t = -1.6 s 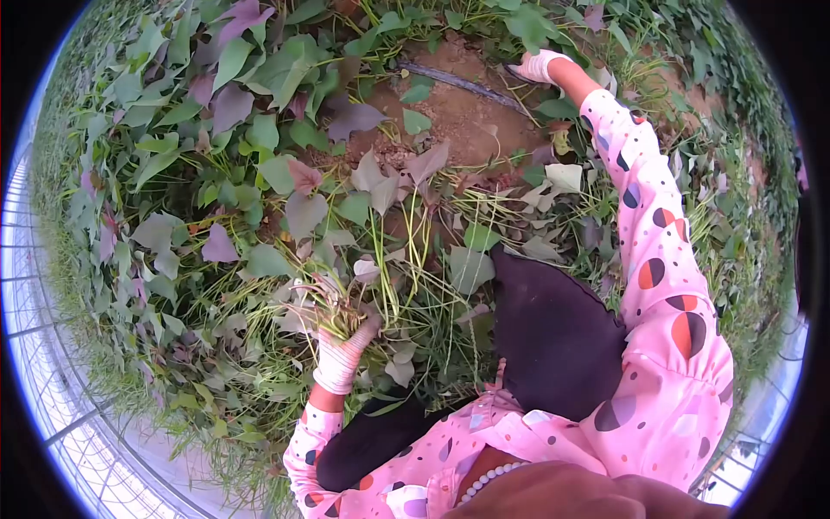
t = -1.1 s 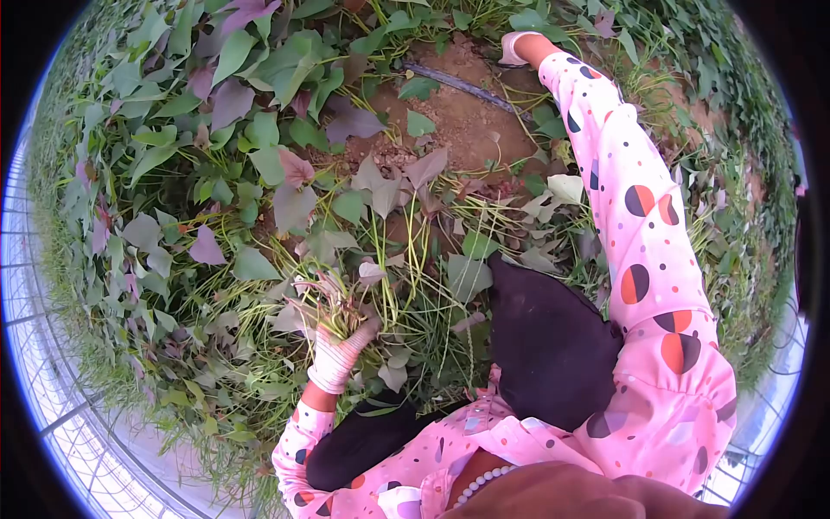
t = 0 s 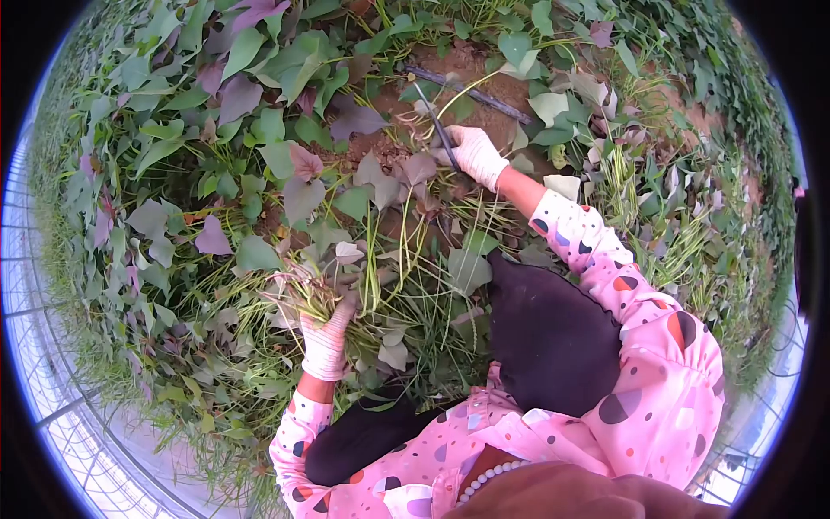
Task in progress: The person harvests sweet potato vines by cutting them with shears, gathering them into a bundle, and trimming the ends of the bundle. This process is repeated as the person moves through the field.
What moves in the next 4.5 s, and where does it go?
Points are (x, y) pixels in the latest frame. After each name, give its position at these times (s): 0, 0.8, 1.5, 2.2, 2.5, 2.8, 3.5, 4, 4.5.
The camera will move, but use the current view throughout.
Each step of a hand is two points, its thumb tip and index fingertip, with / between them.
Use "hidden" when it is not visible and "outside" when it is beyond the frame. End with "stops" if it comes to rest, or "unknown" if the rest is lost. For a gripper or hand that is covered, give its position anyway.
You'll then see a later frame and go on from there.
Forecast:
black shears: (437, 126) (427, 177) (419, 237) (384, 184) (455, 122) (457, 139) hidden hidden hidden
thick bundle of sweet potato vines: (327, 293) (338, 280) (328, 290) (343, 289) (324, 282) (295, 322) outside outside outside
left hand: (357, 298)/(346, 287) (363, 275)/(357, 268) (358, 281)/(355, 274) (344, 272)/(330, 261) (350, 275)/(338, 261) (319, 322)/(312, 295) outside outside outside
right hand: (440, 153)/(448, 148) (405, 196)/(409, 181) (438, 229)/(433, 216) (383, 210)/(383, 213) (444, 137)/(449, 141) (465, 163)/(462, 147) outside outside/(268, 518) outside

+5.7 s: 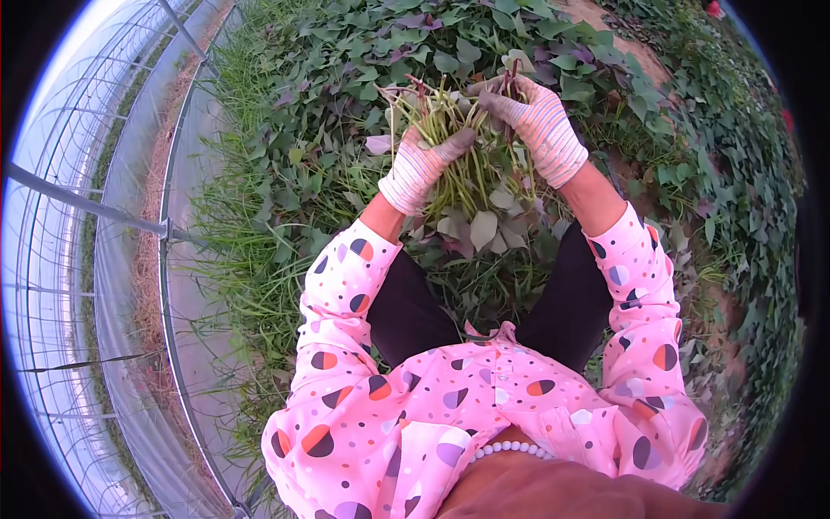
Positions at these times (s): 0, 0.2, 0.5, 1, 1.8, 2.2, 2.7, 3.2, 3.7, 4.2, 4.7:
thick bundle of sweet potato vines: (460, 153) (467, 158) (475, 168) (480, 164) (479, 164) (484, 155) (471, 186) (487, 153) (525, 98) (597, 134) (651, 249)
left hand: (471, 134)/(466, 116) (476, 141)/(474, 119) (468, 143)/(477, 121) (484, 152)/(486, 130) (486, 147)/(484, 129) (506, 172)/(503, 142) (457, 137)/(461, 134) (495, 147)/(491, 133) (488, 130)/(493, 121) (565, 194)/(568, 144) (538, 167)/(535, 141)
right hand: (484, 94)/(484, 94) (485, 97)/(483, 95) (506, 95)/(498, 91) (485, 114)/(480, 101) (488, 115)/(495, 116) (477, 110)/(474, 102) (447, 114)/(470, 95) (514, 131)/(524, 119) (546, 125)/(559, 131) (616, 164)/(638, 152) (623, 279)/(620, 271)

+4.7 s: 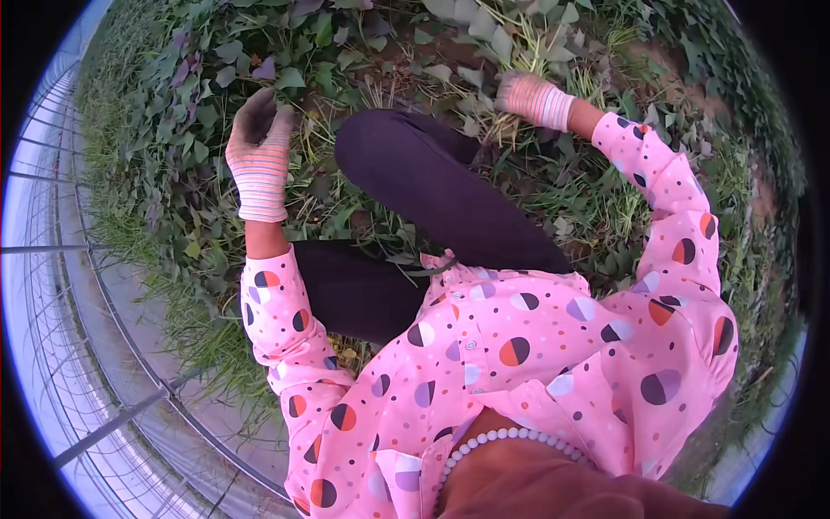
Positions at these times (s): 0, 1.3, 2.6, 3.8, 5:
black shears: hidden (467, 71) (432, 77) (424, 81) (457, 10)
left hand: (289, 111)/(271, 93) (430, 80)/(427, 96) (404, 92)/(399, 102) (396, 102)/(392, 106) (390, 72)/(389, 73)
right hand: (518, 109)/(507, 104) (470, 74)/(477, 69) (420, 84)/(432, 98) (412, 82)/(425, 94) (455, 4)/(453, 11)

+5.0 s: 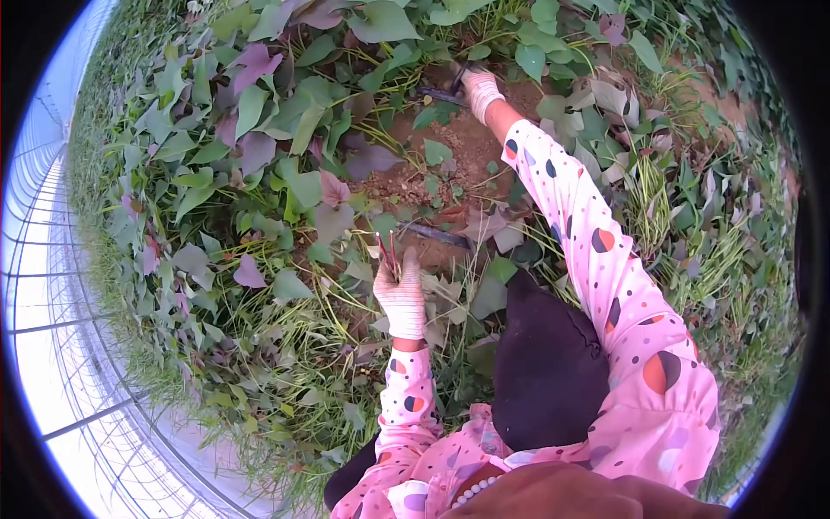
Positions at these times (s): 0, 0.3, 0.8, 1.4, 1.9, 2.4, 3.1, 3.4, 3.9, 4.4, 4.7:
black shears: (459, 78) (420, 66) (330, 137) (462, 130) (448, 126) (443, 128) (427, 121) (433, 119) (476, 133) (461, 149) (451, 136)
bundle of red-stemmed vine cuttings: (393, 262) (389, 269) (302, 248) (244, 386) (330, 304) (346, 249) (350, 123) (353, 126) (245, 263) (204, 387) (362, 261)
left hand: (412, 253)/(409, 250) (404, 258)/(415, 262) (321, 239)/(314, 223) (203, 408)/(208, 404) (349, 300)/(335, 297) (361, 233)/(349, 233) (373, 107)/(367, 105) (376, 107)/(371, 108) (220, 265)/(213, 267) (168, 404)/(167, 406) (385, 258)/(378, 240)
right hand: (452, 64)/(451, 75) (421, 46)/(421, 52) (327, 163)/(337, 151) (440, 139)/(444, 147) (428, 123)/(445, 147) (422, 119)/(432, 139) (413, 104)/(408, 132) (413, 108)/(421, 136) (456, 117)/(458, 145) (438, 136)/(451, 166) (428, 126)/(442, 148)

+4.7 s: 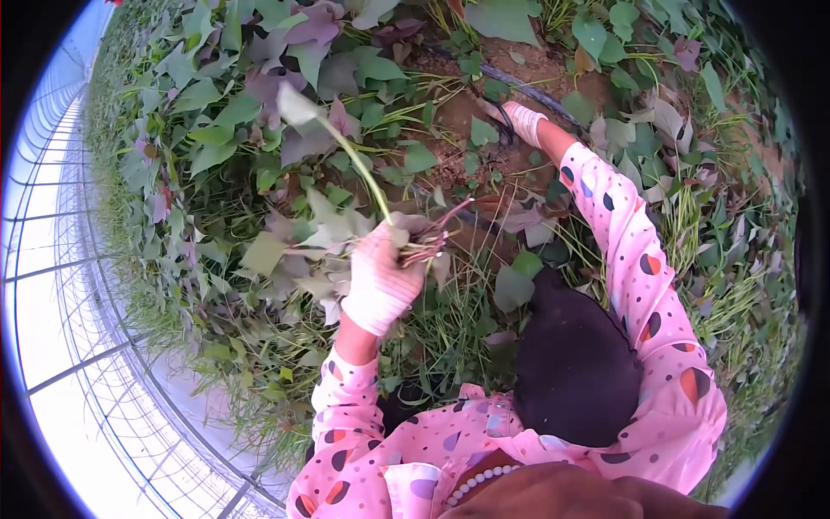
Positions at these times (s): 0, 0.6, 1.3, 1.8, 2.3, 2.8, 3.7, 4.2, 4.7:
black shears: (499, 118) (507, 115) (550, 67) (529, 53) (518, 47) (519, 67) (511, 0) (560, 27) (694, 159)
bundle of red-stemmed vine cuttings: (396, 244) (433, 110) (349, 241) (252, 386) (258, 368) (259, 367) (262, 361) (266, 358) (291, 441)
left hand: (420, 244)/(416, 224) (447, 117)/(436, 112) (336, 226)/(312, 212) (221, 388)/(217, 395) (237, 370)/(227, 373) (240, 372)/(228, 375) (244, 368)/(234, 369) (245, 360)/(234, 357) (287, 446)/(261, 430)
right hand: (478, 103)/(488, 128) (484, 106)/(496, 128) (547, 48)/(530, 70) (533, 34)/(515, 52) (530, 20)/(511, 32) (521, 41)/(506, 56) (523, 11)/(525, 8) (518, 20)/(523, 18) (652, 195)/(651, 189)

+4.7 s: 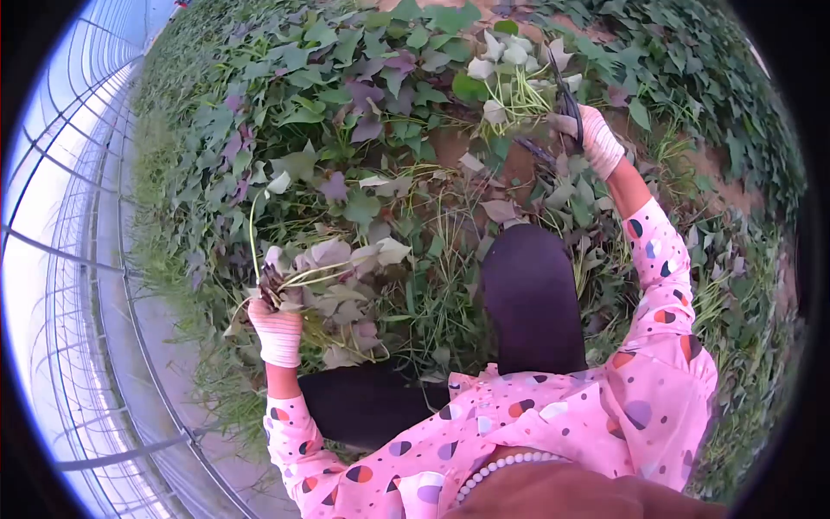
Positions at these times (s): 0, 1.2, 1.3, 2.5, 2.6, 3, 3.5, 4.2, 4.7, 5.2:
black shears: (567, 101) hidden hidden (225, 271) (225, 275) (241, 291) (230, 276) (236, 274) (241, 275) (228, 260)
bundle of red-stemmed vine cuttings: (298, 283) (299, 330) (296, 325) (279, 347) (278, 347) (285, 343) (290, 340) (301, 348) (306, 339) (292, 317)
left hand: (294, 283)/(278, 264) (261, 301)/(258, 298) (266, 296)/(262, 296) (261, 326)/(249, 313) (262, 325)/(251, 312) (274, 322)/(261, 306) (283, 319)/(271, 302) (295, 337)/(287, 316) (293, 317)/(283, 298) (267, 311)/(262, 294)
right hand: (549, 119)/(554, 124) (239, 280)/(220, 285) (244, 283)/(224, 292) (245, 310)/(247, 294) (245, 313)/(246, 297) (251, 321)/(249, 301) (242, 312)/(243, 290) (256, 316)/(259, 297) (252, 311)/(253, 294) (235, 287)/(238, 262)

